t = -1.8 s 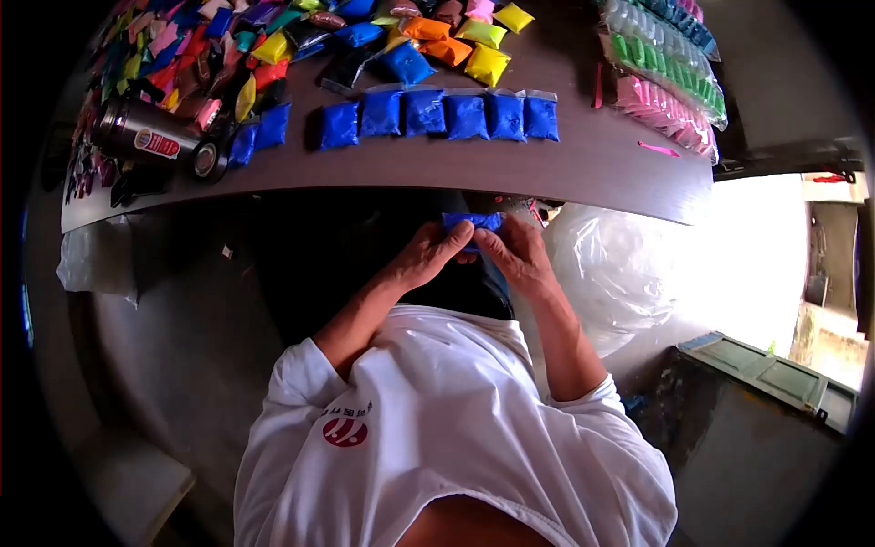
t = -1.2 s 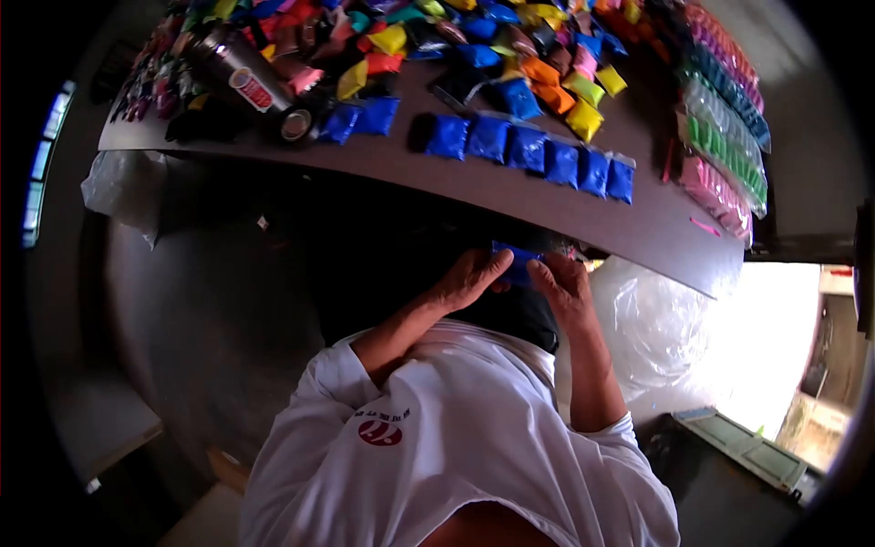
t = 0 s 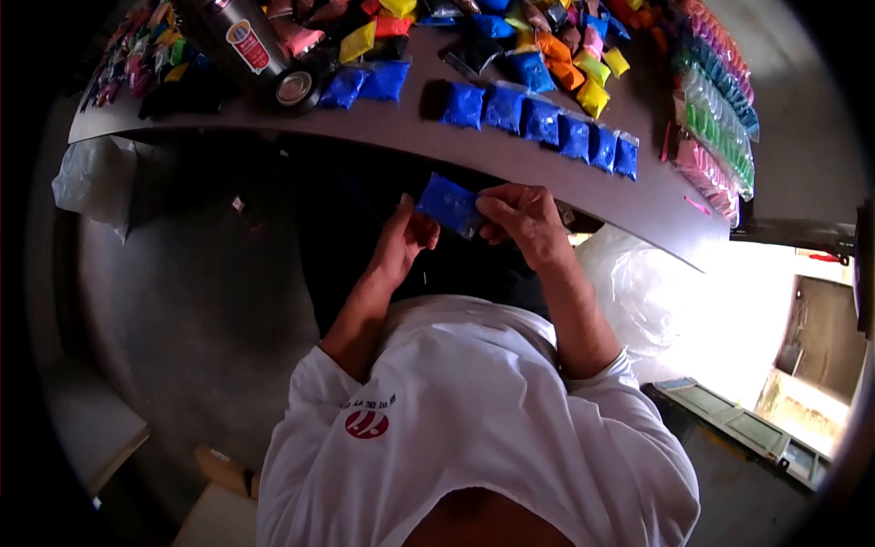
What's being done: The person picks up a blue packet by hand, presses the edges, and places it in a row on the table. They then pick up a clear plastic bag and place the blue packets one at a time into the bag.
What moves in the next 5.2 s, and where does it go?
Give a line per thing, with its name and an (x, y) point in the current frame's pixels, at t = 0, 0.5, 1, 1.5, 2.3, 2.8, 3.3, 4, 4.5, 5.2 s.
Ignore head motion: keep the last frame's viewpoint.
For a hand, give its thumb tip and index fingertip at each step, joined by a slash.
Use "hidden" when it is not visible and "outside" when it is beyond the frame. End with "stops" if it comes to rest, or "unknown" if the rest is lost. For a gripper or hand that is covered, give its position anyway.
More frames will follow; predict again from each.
blue packet: (450, 205) (461, 220) (469, 223) (476, 240) (476, 229) (473, 231) (473, 235) (468, 245) stops
left hand: (403, 192)/(427, 216) (446, 211)/(463, 235) (467, 221)/(479, 239) (492, 253)/(484, 256) (489, 240)/(483, 251) (487, 245)/(481, 251) (490, 248)/(485, 255) (491, 259)/(483, 267) stops
right hand: (480, 201)/(476, 203) (515, 209)/(497, 215) (502, 234)/(490, 236) (509, 245)/(506, 244) (506, 244)/(509, 226) (508, 241)/(508, 229) (507, 241)/(504, 225) (491, 252)/(486, 238) (494, 252)/(487, 232) (500, 242)/(491, 236)

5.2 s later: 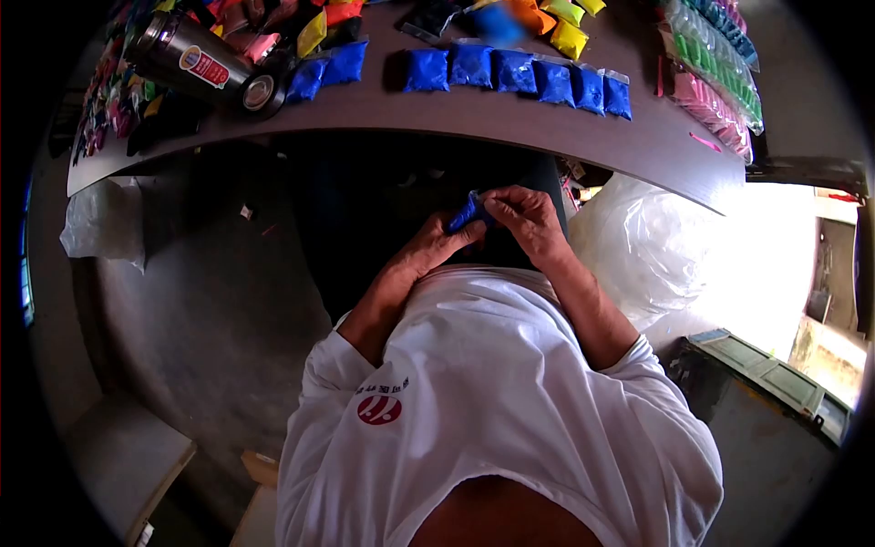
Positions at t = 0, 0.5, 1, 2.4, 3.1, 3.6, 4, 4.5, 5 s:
blue packet: (465, 212) (466, 216) (465, 219) (473, 137) (381, 62) stops
left hand: (484, 225)/(480, 238) (487, 232)/(481, 237) (485, 234)/(478, 241) (469, 212)/(464, 238) (436, 191)/(441, 219) (442, 188)/(443, 218) (442, 190)/(443, 217) (444, 188)/(446, 210) (438, 192)/(443, 205)
right hand: (491, 203)/(482, 199) (484, 211)/(483, 206) (484, 214)/(485, 214) (500, 135)/(503, 133) (392, 31)/(390, 23) (421, 74)/(423, 63) (411, 85)/(410, 69) (450, 98)/(454, 75) (424, 128)/(419, 97)

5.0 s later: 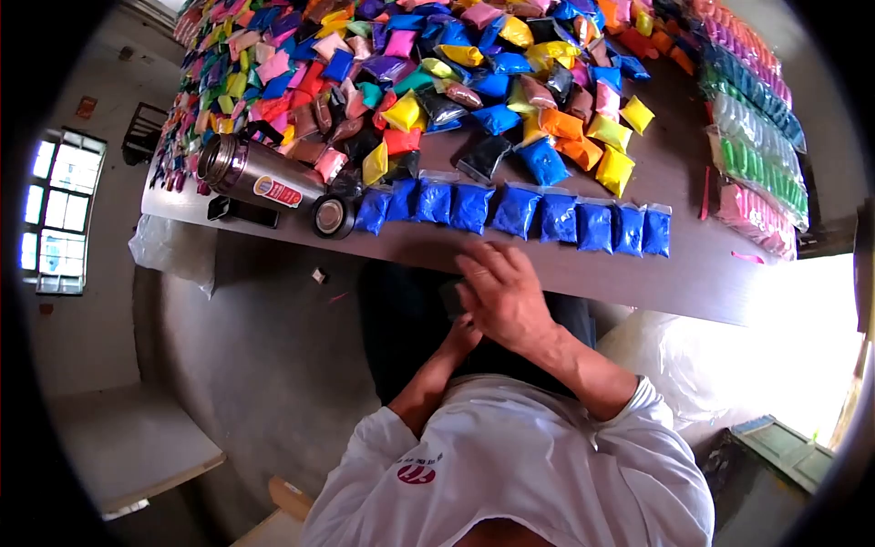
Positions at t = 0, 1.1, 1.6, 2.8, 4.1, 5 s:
blue packet: hidden hidden hidden hidden outside (536, 319)
blue packet: (558, 217) (558, 217) (544, 206) stops
left hand: (489, 312)/(493, 321) (504, 311)/(508, 318) (513, 306)/(517, 313) (498, 288)/(504, 289) (489, 279)/(489, 291) (517, 329)/(529, 343)
right hand: (467, 287)/(464, 261) (544, 287)/(558, 248) (529, 288)/(540, 243) (654, 260)/(669, 236) outside (556, 307)/(554, 309)

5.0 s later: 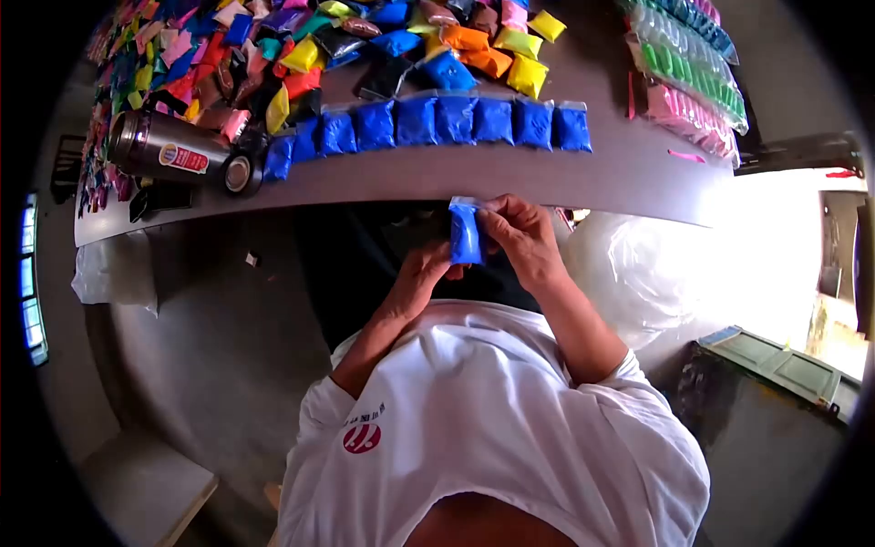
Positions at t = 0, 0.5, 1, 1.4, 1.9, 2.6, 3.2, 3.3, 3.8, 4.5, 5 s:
blue packet: (465, 231) (475, 247) (473, 250) (480, 254) (475, 260) (453, 265) (455, 268) stops
left hand: (446, 245)/(464, 262) (465, 265)/(471, 275) (462, 270)/(468, 279) (472, 274)/(474, 287) (445, 257)/(459, 270) (458, 262)/(464, 269) (461, 264)/(469, 271) (460, 264)/(468, 271) (462, 264)/(470, 272) (463, 263)/(469, 275) (469, 270)/(473, 271)
right hand: (484, 213)/(482, 217) (489, 235)/(488, 236) (468, 253)/(466, 260) (477, 252)/(472, 268) (472, 263)/(471, 263) (481, 267)/(469, 279) (495, 255)/(486, 278) (494, 256)/(485, 279) (489, 263)/(481, 270) (489, 271)/(484, 276) (488, 272)/(479, 272)

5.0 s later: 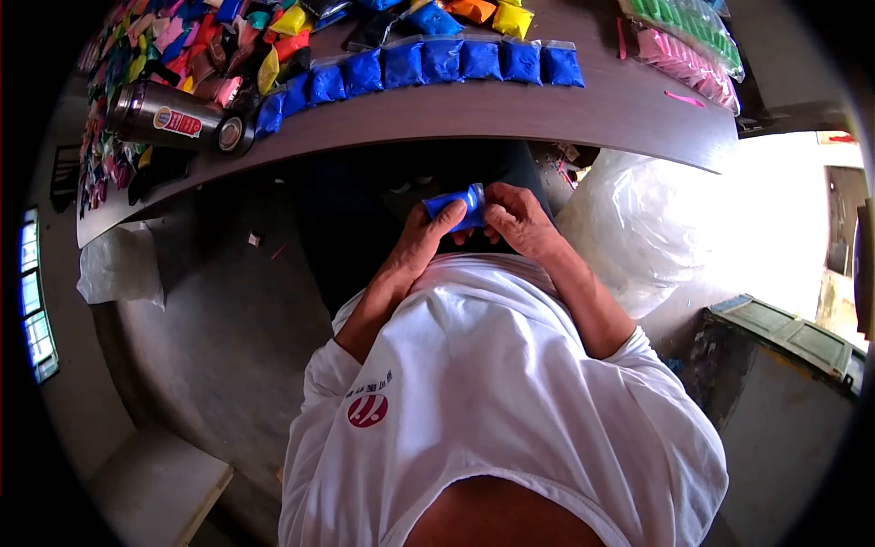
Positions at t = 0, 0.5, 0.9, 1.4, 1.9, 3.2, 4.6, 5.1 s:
blue packet: (455, 208) (462, 208) (458, 206) (581, 134) (591, 73) hidden (589, 68) (589, 68)
left hand: (464, 204)/(470, 211) (467, 201)/(469, 224) (471, 199)/(477, 215) (475, 212)/(473, 240) (452, 197)/(457, 223) (439, 192)/(447, 215) (419, 176)/(423, 198) (418, 176)/(426, 198)
right hand: (485, 210)/(476, 212) (578, 211)/(580, 213) (476, 216)/(473, 213) (605, 121)/(599, 115) (601, 56)/(606, 42) (554, 60)/(560, 44) (290, 27)/(285, 19) outside

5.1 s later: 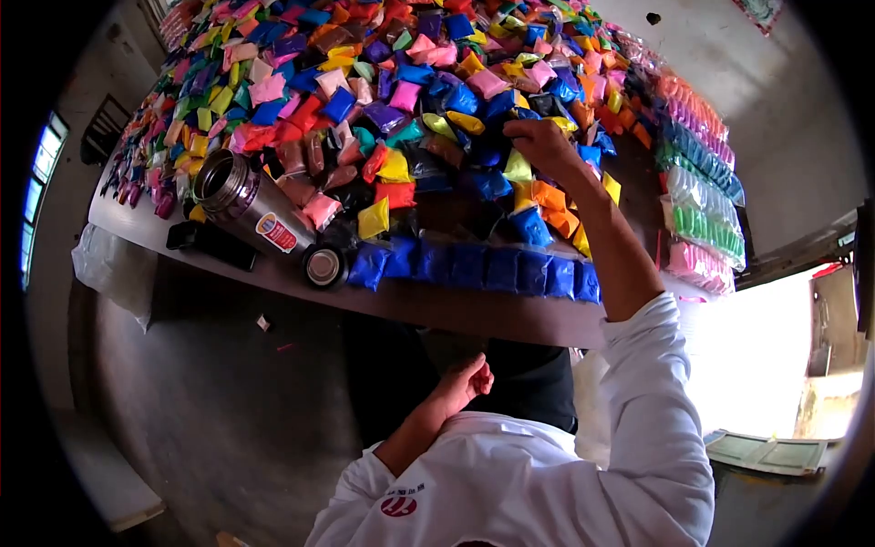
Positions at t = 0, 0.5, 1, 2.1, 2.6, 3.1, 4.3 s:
blue packet: hidden (494, 145) (550, 183) (526, 382) (519, 379) stops
left hand: (480, 355)/(483, 374) (477, 353)/(481, 372) (478, 356)/(482, 372) (490, 368)/(505, 382) (510, 386)/(506, 400) (504, 384)/(502, 404) (511, 391)/(504, 402)
right hand: (515, 142)/(506, 129) (488, 153)/(488, 138) (571, 168)/(550, 155) (528, 383)/(522, 380) (521, 379)/(517, 382) (526, 366)/(516, 374) (525, 371)/(515, 376)

